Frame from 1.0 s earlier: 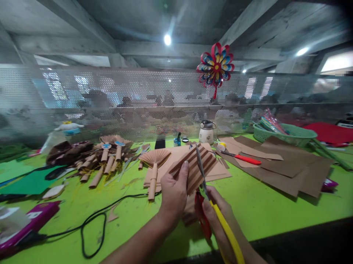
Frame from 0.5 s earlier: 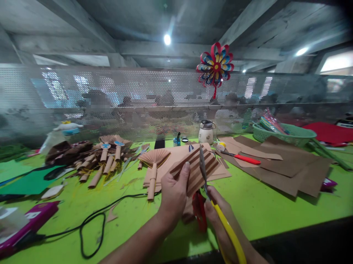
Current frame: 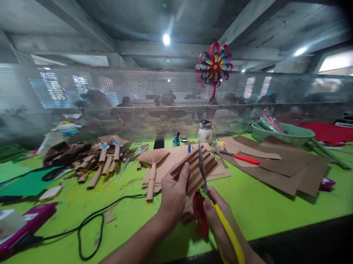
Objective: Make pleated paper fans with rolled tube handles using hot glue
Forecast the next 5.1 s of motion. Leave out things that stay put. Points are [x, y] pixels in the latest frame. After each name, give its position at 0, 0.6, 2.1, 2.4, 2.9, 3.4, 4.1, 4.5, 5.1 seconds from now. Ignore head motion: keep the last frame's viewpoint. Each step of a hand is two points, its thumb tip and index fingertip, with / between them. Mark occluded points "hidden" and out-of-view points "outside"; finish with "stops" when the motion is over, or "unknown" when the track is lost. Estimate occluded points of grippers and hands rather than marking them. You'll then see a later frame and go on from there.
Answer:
scissors with red and yellow handles: [206, 194] [207, 197] [205, 195] [208, 194] [210, 193] [210, 192] [214, 191] stops
large pleated brown paper piece: [194, 169] [193, 171] [191, 172] [195, 176] [198, 174] [198, 173] [199, 178] stops
left hand: [191, 165]/[195, 159] [189, 164]/[196, 164] [191, 166]/[195, 165] [195, 169]/[199, 168] [198, 169]/[202, 169] [200, 171]/[202, 180] [199, 174]/[202, 175] [201, 175]/[202, 175] [201, 177]/[200, 176]
right hand: [204, 197]/[196, 197] [202, 198]/[195, 196] [200, 195]/[192, 189] [204, 192]/[193, 185] [205, 191]/[193, 181] [205, 194]/[193, 183] [208, 188]/[197, 182] [208, 189]/[199, 184] [208, 188]/[201, 185]

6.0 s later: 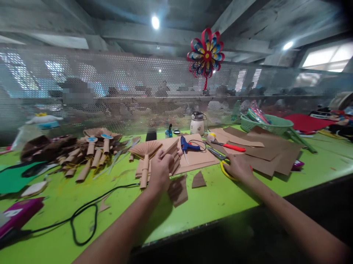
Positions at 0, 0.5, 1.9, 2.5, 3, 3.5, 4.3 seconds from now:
large pleated brown paper piece: [172, 155] [183, 153] [183, 164] [184, 165] [187, 173] [188, 173] [184, 169]
left hand: [177, 157]/[172, 154] [184, 163]/[182, 159] [184, 166]/[182, 165] [165, 155]/[167, 151] [182, 166]/[183, 166] [178, 170]/[180, 176] [180, 166]/[180, 174]
right hand: [225, 163]/[226, 157] [191, 148]/[190, 151] [183, 164]/[182, 157] [185, 161]/[187, 164] [183, 165]/[185, 169] [184, 164]/[186, 167] [185, 166]/[182, 155]

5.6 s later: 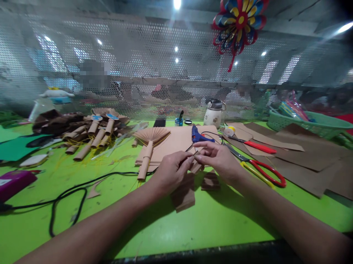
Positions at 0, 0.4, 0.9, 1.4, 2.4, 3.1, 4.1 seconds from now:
left hand: [193, 159]/[199, 160] [189, 158]/[195, 158] [193, 159]/[198, 163] [190, 159]/[195, 158] [192, 162]/[195, 160] [188, 160]/[188, 163] [187, 162]/[189, 165]
right hand: [195, 158]/[193, 148] [195, 159]/[193, 148] [194, 158]/[194, 148] [194, 160]/[193, 147] [194, 159]/[189, 157] [195, 158]/[191, 160] [196, 159]/[195, 164]

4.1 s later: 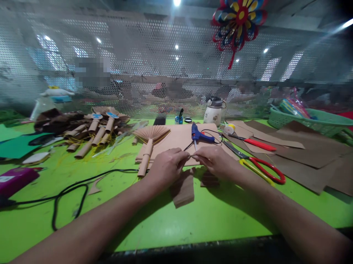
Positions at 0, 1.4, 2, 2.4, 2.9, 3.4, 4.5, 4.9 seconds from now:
right hand: [195, 157]/[194, 162] [196, 160]/[198, 168] [195, 163]/[197, 170] [194, 163]/[197, 169] stops

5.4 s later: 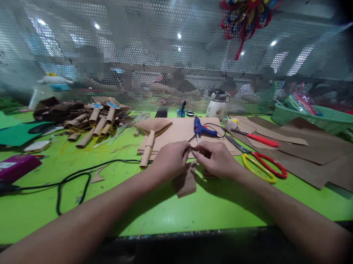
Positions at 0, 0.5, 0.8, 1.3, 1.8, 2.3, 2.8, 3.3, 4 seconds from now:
large pleated brown paper piece: [192, 150] [188, 156] [186, 154] [182, 154] [180, 150] [177, 150] [174, 140] [171, 130] hidden
small pleated brown paper piece: [185, 182] [185, 182] [184, 175] [206, 138] [202, 131] [198, 131] [197, 146] [199, 147] [195, 132]
left hand: [188, 151]/[190, 154] [182, 148]/[185, 149] [180, 152]/[183, 153] [181, 153]/[184, 155] [180, 144]/[188, 146] [186, 135]/[186, 144] [189, 146]/[182, 150] [184, 138]/[179, 133] [193, 144]/[192, 144]
right hand: [195, 153]/[196, 157] [195, 162]/[193, 158] [196, 167]/[197, 167] [215, 130]/[216, 133] [211, 130]/[212, 135] [207, 133]/[208, 138] [198, 141]/[199, 145] [200, 141]/[202, 146] [198, 142]/[196, 147]

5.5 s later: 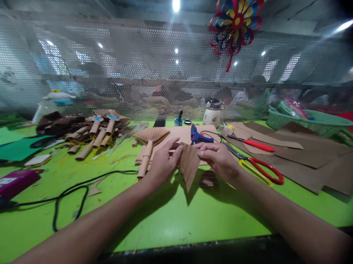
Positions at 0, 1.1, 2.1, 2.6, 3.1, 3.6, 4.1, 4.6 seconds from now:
large pleated brown paper piece: [172, 143] [172, 158] [169, 159] stops
small pleated brown paper piece: [189, 164] [192, 172] [192, 172] [189, 170] [189, 171] [187, 172] [190, 162] [192, 160]
left hand: [182, 147]/[182, 140] [189, 160]/[190, 164] [190, 161]/[192, 163] [187, 158]/[190, 163] [190, 159]/[193, 165] [189, 158]/[190, 168] [192, 164]/[193, 169] [193, 166]/[195, 170]
right hand: [198, 154]/[202, 159] [191, 158]/[190, 149] [192, 157]/[190, 149] [191, 157]/[195, 161] [190, 157]/[195, 162] [189, 158]/[194, 164] [188, 158]/[196, 165] [192, 161]/[191, 160]

